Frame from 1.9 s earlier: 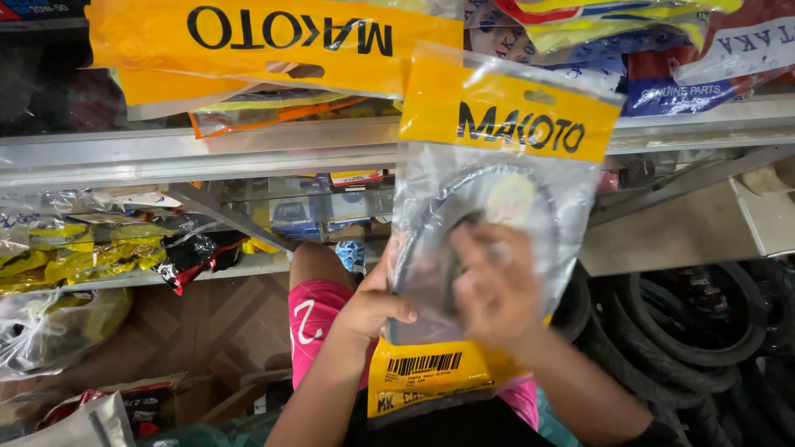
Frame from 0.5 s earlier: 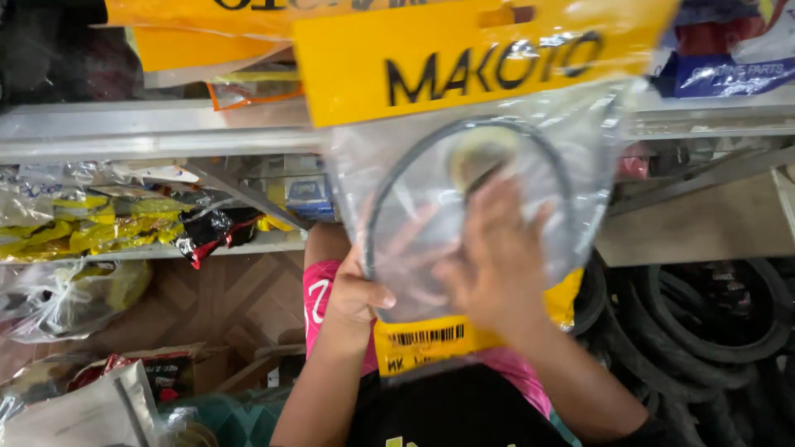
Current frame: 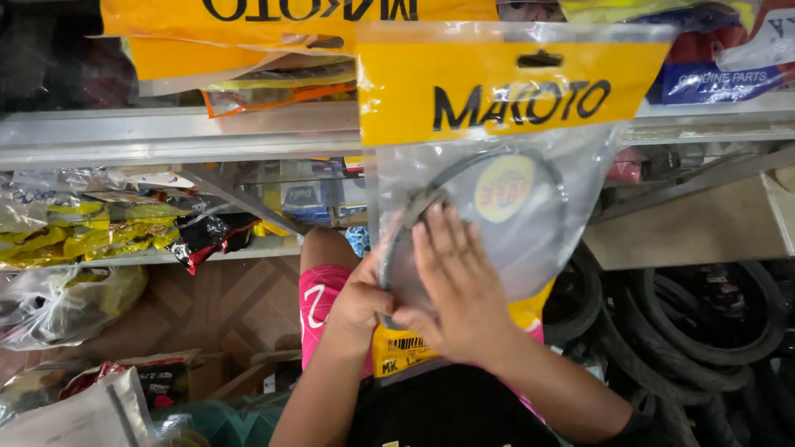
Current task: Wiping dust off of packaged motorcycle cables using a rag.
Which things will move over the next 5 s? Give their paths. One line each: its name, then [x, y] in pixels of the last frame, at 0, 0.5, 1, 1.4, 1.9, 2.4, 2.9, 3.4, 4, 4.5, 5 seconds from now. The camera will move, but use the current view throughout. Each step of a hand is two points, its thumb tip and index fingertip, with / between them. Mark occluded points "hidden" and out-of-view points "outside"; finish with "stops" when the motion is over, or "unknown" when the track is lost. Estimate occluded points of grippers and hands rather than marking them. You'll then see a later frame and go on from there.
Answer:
yellow and clear Makoto cable packet: [487, 196] [494, 211] [456, 208] [461, 170] [514, 144] [486, 163] [479, 165] [473, 164] [468, 175] [453, 175] [463, 169]
small dark rag: [426, 209] [454, 178] [562, 154] [531, 220] [438, 280] [583, 145] [510, 138] [492, 154] [393, 197] [578, 111] [563, 181]
left hand: [389, 314]/[404, 201] [401, 320]/[428, 234] [386, 328]/[381, 218] [392, 311]/[393, 229] [405, 279]/[408, 191] [392, 277]/[408, 201] [404, 260]/[406, 188] [388, 236]/[385, 182] [377, 227]/[375, 194] [371, 224]/[366, 169] [372, 221]/[368, 173]
right hand: [396, 313]/[419, 229] [416, 289]/[436, 217] [515, 232]/[551, 175] [478, 290]/[507, 243] [404, 351]/[425, 302] [496, 260]/[547, 180] [464, 239]/[499, 158] [439, 249]/[473, 178] [409, 250]/[383, 218] [534, 153]/[560, 105] [527, 216]/[551, 183]

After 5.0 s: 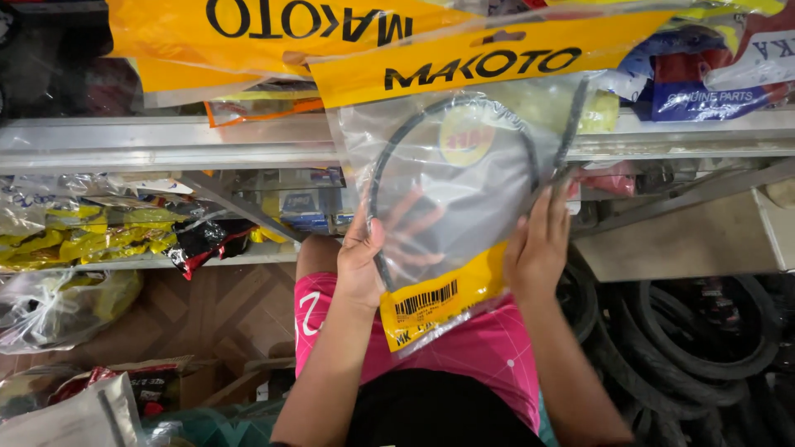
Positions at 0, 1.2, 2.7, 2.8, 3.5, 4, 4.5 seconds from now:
yellow and clear Makoto cable packet: [462, 171] [464, 180] [471, 179] [471, 179] [468, 186] [471, 186] [468, 179]
small dark rag: [559, 184] [391, 215] [425, 205] [447, 185] [472, 188] [477, 182] [470, 183]
left hand: [374, 221]/[370, 174] [368, 215]/[366, 184] [379, 222]/[378, 188] [383, 222]/[379, 184] [387, 230]/[382, 188] [389, 219]/[383, 175] [390, 220]/[389, 177]
right hand: [523, 218]/[547, 186] [390, 270]/[381, 228] [415, 216]/[413, 198] [437, 192]/[438, 175] [453, 183]/[469, 162] [463, 173]/[466, 166] [455, 180]/[461, 170]

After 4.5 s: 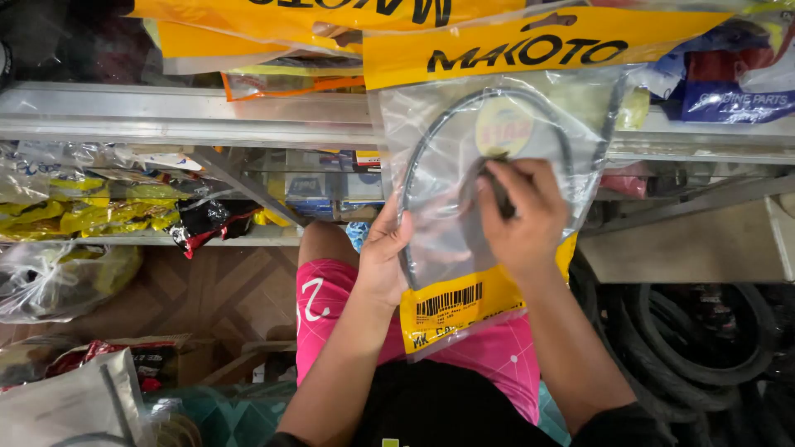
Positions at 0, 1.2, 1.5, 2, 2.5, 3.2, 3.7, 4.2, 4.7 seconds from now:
yellow and clear Makoto cable packet: [491, 176] [504, 187] [496, 185] [492, 183] [486, 185] [492, 187] [498, 188] stops
small dark rag: [494, 180] [590, 140] [486, 163] [490, 228] [544, 123] [575, 117] [474, 150] [439, 202] [470, 184]
left hand: [409, 213]/[410, 170] [419, 225]/[432, 184] [411, 226]/[412, 193] [410, 211]/[418, 177] [414, 216]/[418, 178] [429, 247]/[423, 173] [428, 242]/[410, 178] [430, 258]/[419, 189] [438, 271]/[427, 186]
right hand: [480, 176]/[486, 166] [581, 127]/[586, 118] [476, 171]/[472, 161] [484, 237]/[481, 239] [538, 129]/[549, 103] [571, 110]/[577, 96] [468, 148]/[471, 135] [425, 204]/[428, 185] [464, 176]/[460, 160]

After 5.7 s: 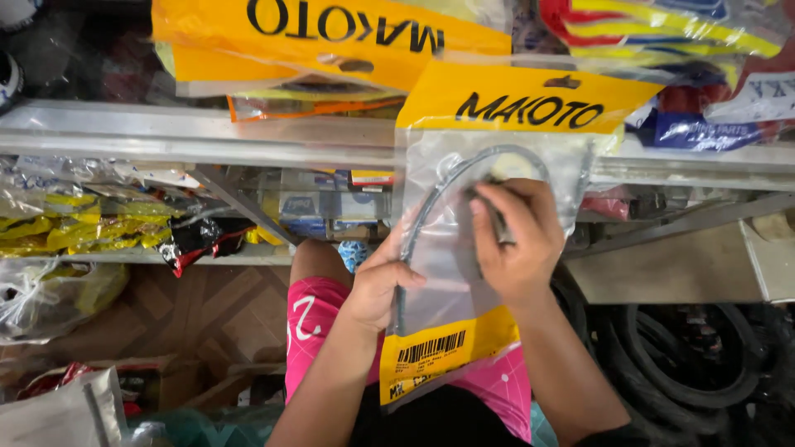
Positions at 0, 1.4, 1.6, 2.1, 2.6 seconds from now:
small dark rag: [487, 201] [516, 182] [460, 207] [478, 202] [477, 200]
left hand: [427, 299]/[428, 208] [401, 267]/[410, 186] [401, 260]/[403, 195] [407, 261]/[411, 182] [414, 268]/[413, 198]
right hand: [476, 198]/[478, 184] [510, 180]/[512, 158] [453, 224]/[447, 205] [470, 197]/[470, 180] [466, 190]/[472, 177]

